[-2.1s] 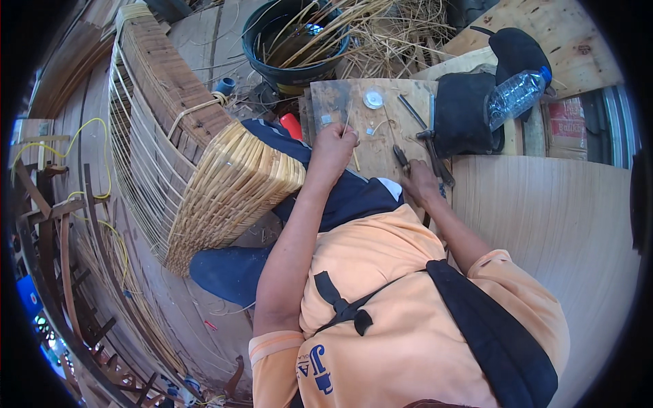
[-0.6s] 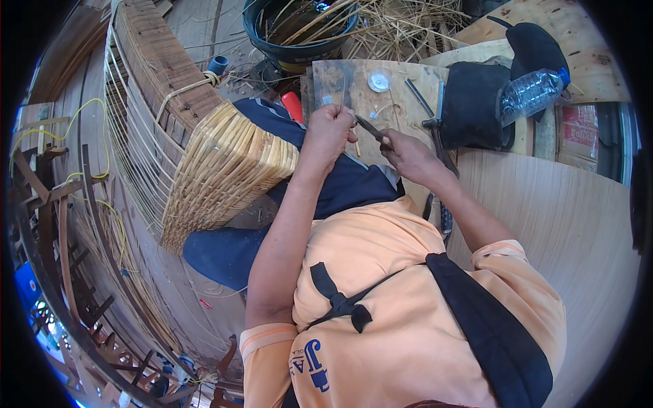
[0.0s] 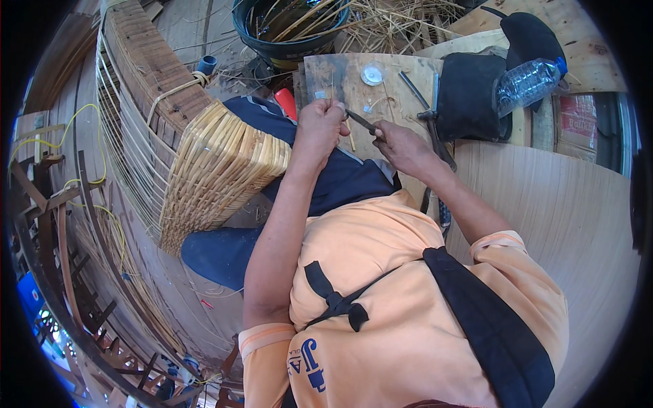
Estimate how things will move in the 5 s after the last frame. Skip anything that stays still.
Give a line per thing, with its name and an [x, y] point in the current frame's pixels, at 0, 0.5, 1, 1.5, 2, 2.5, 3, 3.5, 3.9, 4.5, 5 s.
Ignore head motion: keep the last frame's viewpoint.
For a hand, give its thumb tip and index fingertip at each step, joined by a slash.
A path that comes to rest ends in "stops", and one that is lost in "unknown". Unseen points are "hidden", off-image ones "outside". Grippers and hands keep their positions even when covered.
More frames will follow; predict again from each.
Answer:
yellow-handled cutting pliers: [367, 125] [369, 131] [383, 131] [374, 133] [388, 144] [390, 152] stops
long thin rattan strip: [333, 102] [340, 101] [350, 106] [352, 99] [312, 121] [242, 164] [173, 258] [180, 240] [176, 241] [171, 230] [156, 215]
left hand: [343, 104]/[345, 110] [349, 110]/[351, 115] [355, 116]/[355, 120] [361, 106]/[358, 107] [324, 130]/[323, 125] [234, 176]/[231, 163] [181, 154]/[176, 145] [199, 156]/[184, 150] [184, 166]/[169, 162] [155, 167]/[148, 160] [151, 160]/[145, 155]
right hand: [376, 141]/[379, 134] [369, 151]/[380, 153] [383, 148]/[390, 149] [376, 151]/[382, 148] [387, 150]/[385, 135] [263, 151]/[251, 143] [191, 115]/[174, 107] [190, 138]/[177, 116] [166, 112]/[175, 90] [188, 104]/[204, 100] [181, 95]/[201, 97]

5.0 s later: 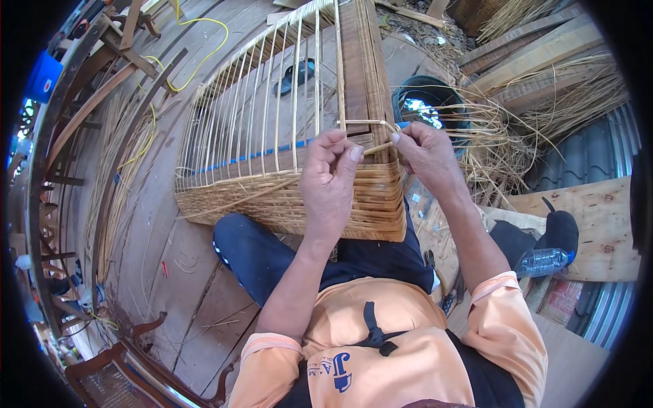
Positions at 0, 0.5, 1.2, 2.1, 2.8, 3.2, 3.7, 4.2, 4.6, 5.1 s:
hammer with dark handle: [449, 301] [449, 301] [449, 301] [449, 301] [449, 301] [449, 301] [459, 284] [420, 223] [390, 201] [376, 190]
long thin rattan strip: [291, 183] [289, 183] [288, 183] [304, 177] [298, 189] [311, 193] [308, 185] [301, 179] stops
left hand: [351, 151]/[350, 144] [352, 157]/[349, 137] [338, 159]/[347, 149] [374, 148]/[369, 144] [362, 143]/[359, 138] [369, 146]/[366, 138] [372, 147]/[370, 140] [380, 148]/[376, 143] stops
right hand: [394, 135]/[397, 147] [392, 135]/[394, 150] [391, 135]/[393, 148] [387, 134]/[390, 148] [446, 145]/[444, 148] [435, 275]/[440, 273] [450, 288]/[456, 284] [467, 223]/[463, 226] [441, 219]/[457, 205] [427, 207]/[447, 200]

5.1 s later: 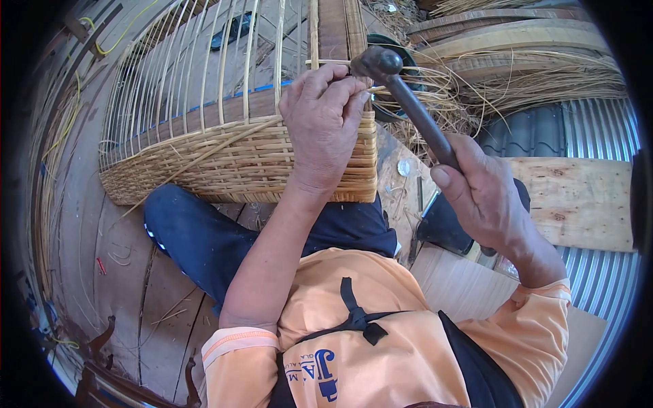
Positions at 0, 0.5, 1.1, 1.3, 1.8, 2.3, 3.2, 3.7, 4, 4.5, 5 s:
hammer with dark handle: [431, 135] [453, 120] [407, 82] [410, 80] [496, 153] [479, 177] [431, 177] [430, 176] [429, 176] [428, 174] [447, 170]
long thin rattan strip: [257, 129] [260, 127] [255, 129] [238, 137] [366, 98] [318, 108] [328, 115] [329, 110] stops
left hand: [361, 100]/[357, 91] [355, 101]/[358, 90] [337, 102]/[344, 87] [321, 108]/[319, 96] [362, 101]/[336, 108] [364, 104]/[355, 97] stops
right hand: [430, 164]/[443, 157] [437, 142]/[445, 136] [379, 86]/[380, 96] [376, 85]/[375, 94] [409, 141]/[402, 141] [423, 184]/[415, 164] [395, 193]/[381, 195] [395, 190]/[380, 197] [396, 191]/[383, 194] [402, 186]/[389, 189] [417, 177]/[404, 189]

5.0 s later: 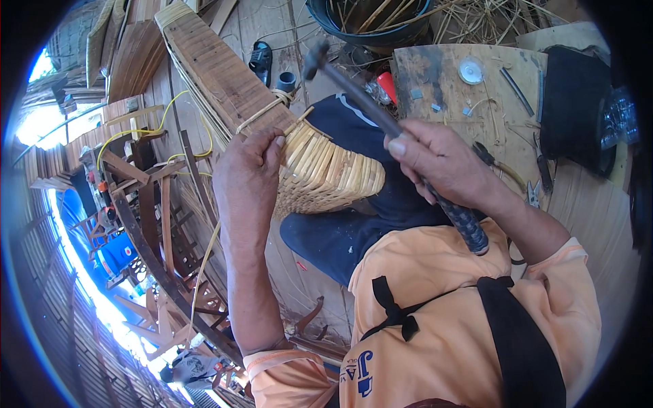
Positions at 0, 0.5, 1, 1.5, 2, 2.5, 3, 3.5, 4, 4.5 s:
hammer with dark handle: [393, 133] [391, 133] [375, 154] [372, 157] [373, 146] [367, 142] [435, 144] [493, 207] [478, 176] [478, 176]
black-handled metal snips: [533, 197] [533, 197] [533, 197] [533, 197] [533, 197] [533, 197] [533, 197] [533, 197] [537, 213] [413, 151]
long thin rattan strip: [215, 235] [215, 231] [214, 231] [214, 231] [213, 232] [210, 242] [272, 149] [288, 129] [275, 159] [269, 172]
left hand: [277, 140]/[273, 134] [275, 142]/[271, 135] [277, 141]/[274, 134] [276, 142]/[272, 134] [275, 145]/[272, 137] [262, 162]/[258, 160] [254, 160]/[254, 162] [271, 119]/[270, 115] [317, 92]/[311, 90] [317, 100]/[313, 100]
right hand: [391, 147]/[399, 161] [390, 157]/[387, 159] [385, 168]/[384, 162] [382, 173]/[383, 168] [379, 172]/[380, 167] [378, 172]/[386, 171] [441, 176]/[451, 170] [498, 224]/[505, 208] [526, 226]/[544, 206] [411, 164]/[431, 142]

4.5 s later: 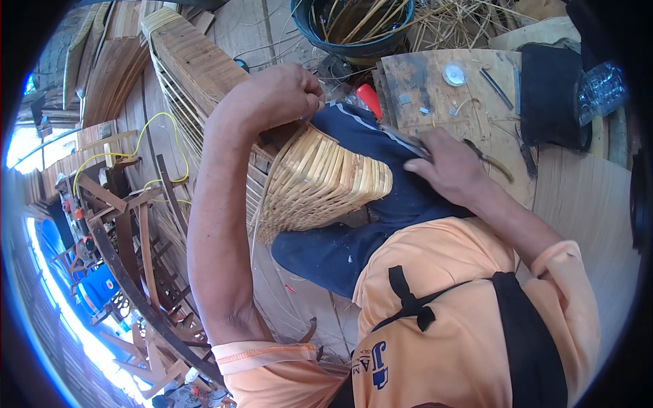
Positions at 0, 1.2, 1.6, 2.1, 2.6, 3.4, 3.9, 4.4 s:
black-handled metal snips: [416, 149] [434, 124] [480, 160] hidden hidden hidden hidden hidden
long thin rattan strip: [267, 184] [262, 190] [274, 173] [262, 183] [227, 243] [237, 234] [249, 221] [187, 251]
left hand: [317, 105]/[310, 105] [240, 149]/[233, 160] [267, 181]/[268, 181] [273, 171]/[265, 190] [279, 167]/[274, 186] [275, 172]/[273, 189] [278, 164]/[275, 178] [217, 220]/[209, 216]
right hand: [412, 164]/[426, 141] [439, 137]/[447, 130] [482, 171]/[491, 160] [493, 179]/[498, 173] [493, 180]/[498, 167] [498, 169]/[501, 162] [484, 130]/[488, 114] [240, 180]/[239, 166]

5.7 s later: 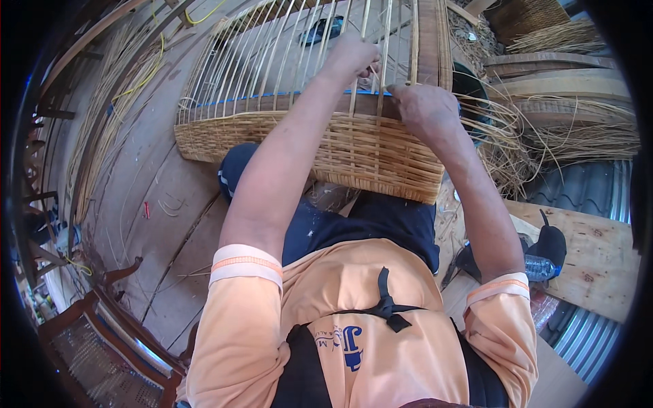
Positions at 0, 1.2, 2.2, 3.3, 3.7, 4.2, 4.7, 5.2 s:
hammer with dark handle: [422, 254] [422, 254] [422, 254] [422, 254] [422, 254] [447, 260] [470, 199] [481, 192]
long thin rattan strip: [373, 80] [307, 94] [270, 109] [317, 113] [267, 117] [276, 113] hidden hidden
wooden frame with woven rattan: [316, 94] [337, 95] [332, 91] [315, 73] [323, 82] [325, 95] [333, 91] [335, 91]
left hand: [380, 52]/[376, 59] [317, 94]/[313, 104] [260, 95]/[260, 101] [319, 97]/[302, 103] [329, 94]/[308, 103] [333, 95]/[314, 104] [343, 94]/[321, 101] [349, 96]/[327, 101]
right hand: [405, 103]/[401, 101] [449, 124]/[443, 118] [441, 121]/[451, 114] [415, 270]/[420, 269] [423, 268]/[430, 259] [442, 259]/[449, 251] [464, 211]/[468, 203] [471, 192]/[482, 192]

